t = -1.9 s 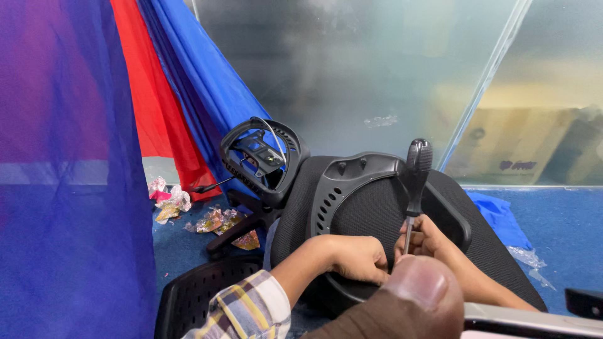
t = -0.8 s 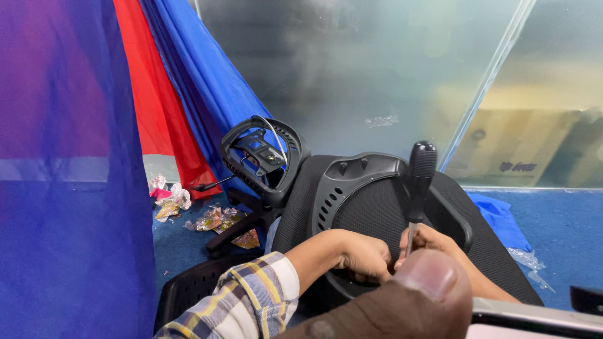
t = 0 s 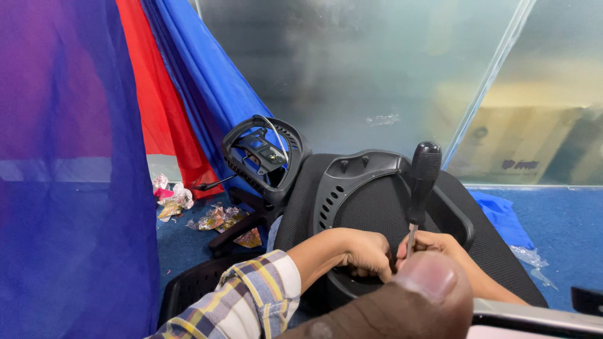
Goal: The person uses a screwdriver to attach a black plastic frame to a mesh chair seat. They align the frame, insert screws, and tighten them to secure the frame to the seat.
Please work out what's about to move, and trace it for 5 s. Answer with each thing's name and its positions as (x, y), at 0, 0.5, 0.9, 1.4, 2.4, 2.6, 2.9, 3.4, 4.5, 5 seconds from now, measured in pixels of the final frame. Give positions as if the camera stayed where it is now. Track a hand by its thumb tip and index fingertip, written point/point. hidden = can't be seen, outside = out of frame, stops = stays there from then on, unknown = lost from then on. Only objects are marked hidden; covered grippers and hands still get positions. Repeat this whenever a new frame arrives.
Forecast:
black-handled screwdriver: (418, 202) (424, 201) (421, 201) (419, 203) (418, 204) (429, 206) (434, 211) (424, 201) (433, 211) (439, 210)
left hand: (383, 281)/(378, 277) (389, 286)/(375, 267) (387, 290)/(377, 270) (386, 289)/(379, 277) (390, 288)/(381, 275) (391, 289)/(382, 277) (390, 290)/(380, 278) (394, 288)/(382, 278) stops
right hand: (410, 253)/(404, 255) (410, 262)/(402, 253) (408, 257)/(404, 259) (408, 264)/(406, 262) (408, 259)/(402, 255) (410, 261)/(408, 256) (408, 266)/(409, 261) (407, 252)/(398, 250) (408, 263)/(402, 245) (412, 257)/(411, 251)

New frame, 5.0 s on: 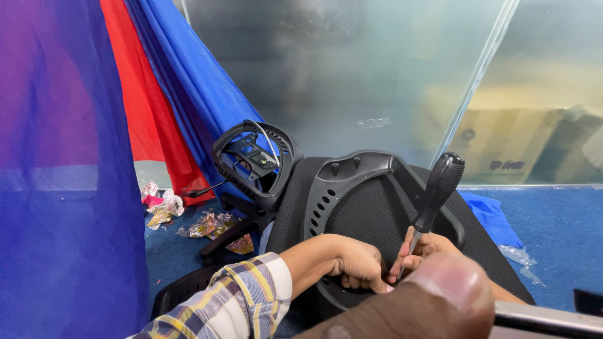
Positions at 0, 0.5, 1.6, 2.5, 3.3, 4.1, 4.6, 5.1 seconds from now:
black-handled screwdriver: (428, 213) (427, 213) (407, 204) (420, 210) (421, 209) (419, 204) (432, 204) (419, 202)
left hand: (389, 296)/(373, 285) (385, 292)/(377, 287) (398, 292)/(381, 287) (396, 293)/(391, 286) (399, 295)/(394, 290) (417, 288)/(389, 276) (410, 290)/(404, 292) (407, 291)/(402, 290)
right hand: (403, 260)/(402, 255) (407, 261)/(401, 252) (416, 234)/(411, 195) (417, 231)/(408, 216) (428, 210)/(413, 171) (409, 222)/(411, 189) (434, 201)/(419, 208) (413, 216)/(403, 204)

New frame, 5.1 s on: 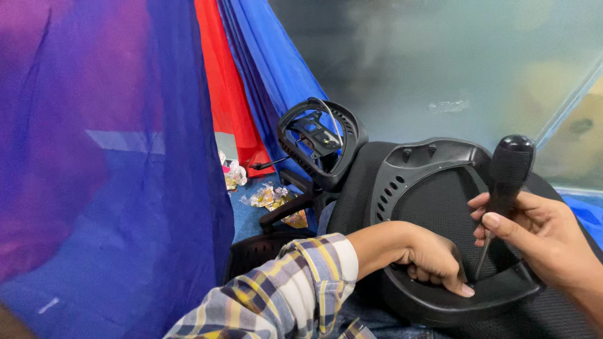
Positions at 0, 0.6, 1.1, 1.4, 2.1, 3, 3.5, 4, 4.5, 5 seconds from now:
black-handled screwdriver: (498, 202) (498, 207) (501, 206) (524, 175) (486, 182) (458, 198) (445, 213) (440, 231) (441, 233) (473, 195)
black plastic armrest frame: (452, 228) (451, 229) (447, 229) (454, 235) (428, 238) (428, 238) (428, 238) (428, 238) (428, 238) (421, 238)
left hand: (469, 297)/(461, 294) (469, 297)/(452, 299) (459, 296)/(450, 297) (440, 291)/(442, 288) (434, 186)/(436, 202) (388, 175)/(428, 209) (393, 178)/(434, 218) (393, 196)/(439, 237) (396, 197)/(447, 239) (415, 204)/(400, 197)
right hand: (489, 217)/(478, 203) (497, 230)/(486, 207) (506, 220)/(491, 200) (522, 181)/(507, 173) (485, 175)/(486, 176) (428, 208)/(423, 204) (424, 235)/(419, 231) (434, 262)/(433, 258) (433, 259)/(437, 258) (441, 210)/(441, 208)

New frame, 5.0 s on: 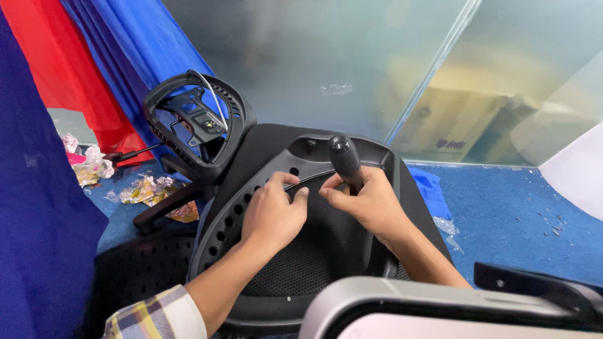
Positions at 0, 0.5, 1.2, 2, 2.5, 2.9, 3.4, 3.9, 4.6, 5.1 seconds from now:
black-handled screwdriver: (352, 179) (335, 193) (333, 237) (338, 211) (336, 211) (322, 234) (289, 237) (278, 231) stops
black plastic armrest frame: (301, 228) (304, 229) (328, 231) (321, 236) stops
left hand: (304, 190)/(291, 182) (262, 196)/(246, 187) (297, 167)/(288, 166) (292, 276)/(279, 262) (273, 262)/(271, 253) (277, 265)/(273, 253) (266, 248)/(254, 239) (259, 239)/(255, 235) (277, 190)/(278, 192) (279, 197)/(278, 197)
right hand: (325, 195)/(325, 193) (330, 202)/(328, 194) (332, 275)/(326, 266) (324, 233)/(334, 234) (328, 237)/(327, 233) (324, 260)/(316, 253) (292, 271)/(284, 260) (281, 269)/(275, 259) (276, 267)/(276, 259) (278, 265)/(278, 255)

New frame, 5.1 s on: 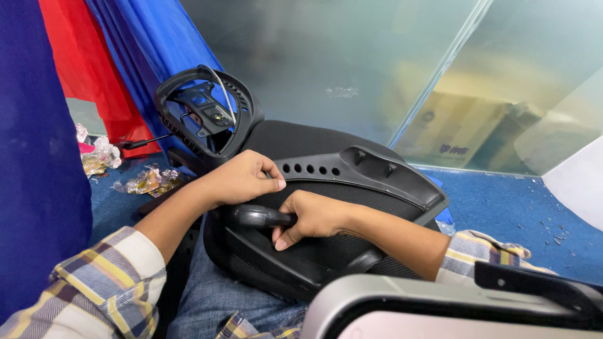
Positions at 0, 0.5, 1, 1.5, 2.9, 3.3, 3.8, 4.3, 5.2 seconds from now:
black-handled screwdriver: (277, 218) (280, 222) (297, 229) (298, 220) (275, 224) (274, 225) (275, 225) (274, 222) (275, 229)
left hand: (283, 186)/(281, 187) (277, 201)/(277, 200) (272, 243)/(266, 237) (277, 250)/(271, 239) (278, 202)/(265, 203) (280, 202)/(265, 203) stops
right hand: (280, 250)/(280, 242) (282, 250)/(280, 243) (300, 254)/(297, 245) (299, 250)/(297, 243) (272, 248)/(276, 239) (273, 246)/(282, 236) (273, 245)/(275, 238) (273, 246)/(270, 240) (277, 246)/(286, 238)

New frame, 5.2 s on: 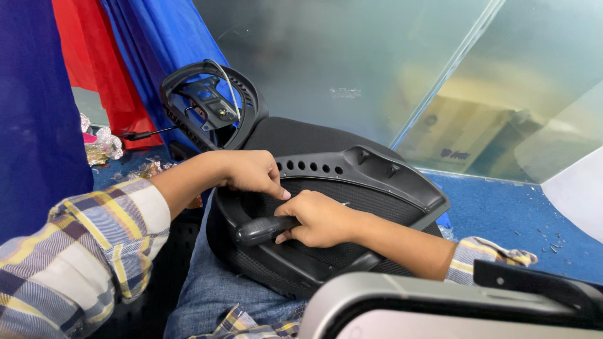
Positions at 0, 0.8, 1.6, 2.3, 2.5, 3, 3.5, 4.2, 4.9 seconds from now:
black-handled screwdriver: (281, 225) (277, 218) (278, 220) (321, 200) (322, 179) (305, 178) (323, 159) (320, 169) (303, 129)
black plastic armrest frame: (326, 218) (327, 218) (325, 219) (326, 212) (326, 210) (345, 169) (344, 168) (340, 165) (365, 178)
left hand: (286, 200)/(266, 199) (285, 200)/(269, 199) (256, 220)/(258, 222) (252, 179)/(232, 158) (237, 194)/(203, 194) (247, 116)/(246, 114) (255, 138)/(248, 146) (242, 158)/(240, 149) (281, 181)/(277, 171)
right hand: (281, 241)/(291, 234) (275, 244)/(280, 237) (276, 245)/(278, 239) (318, 218)/(324, 217) (316, 196)/(324, 199) (296, 189)/(303, 192) (308, 164)/(313, 178) (301, 173)/(304, 179) (277, 125)/(279, 131)

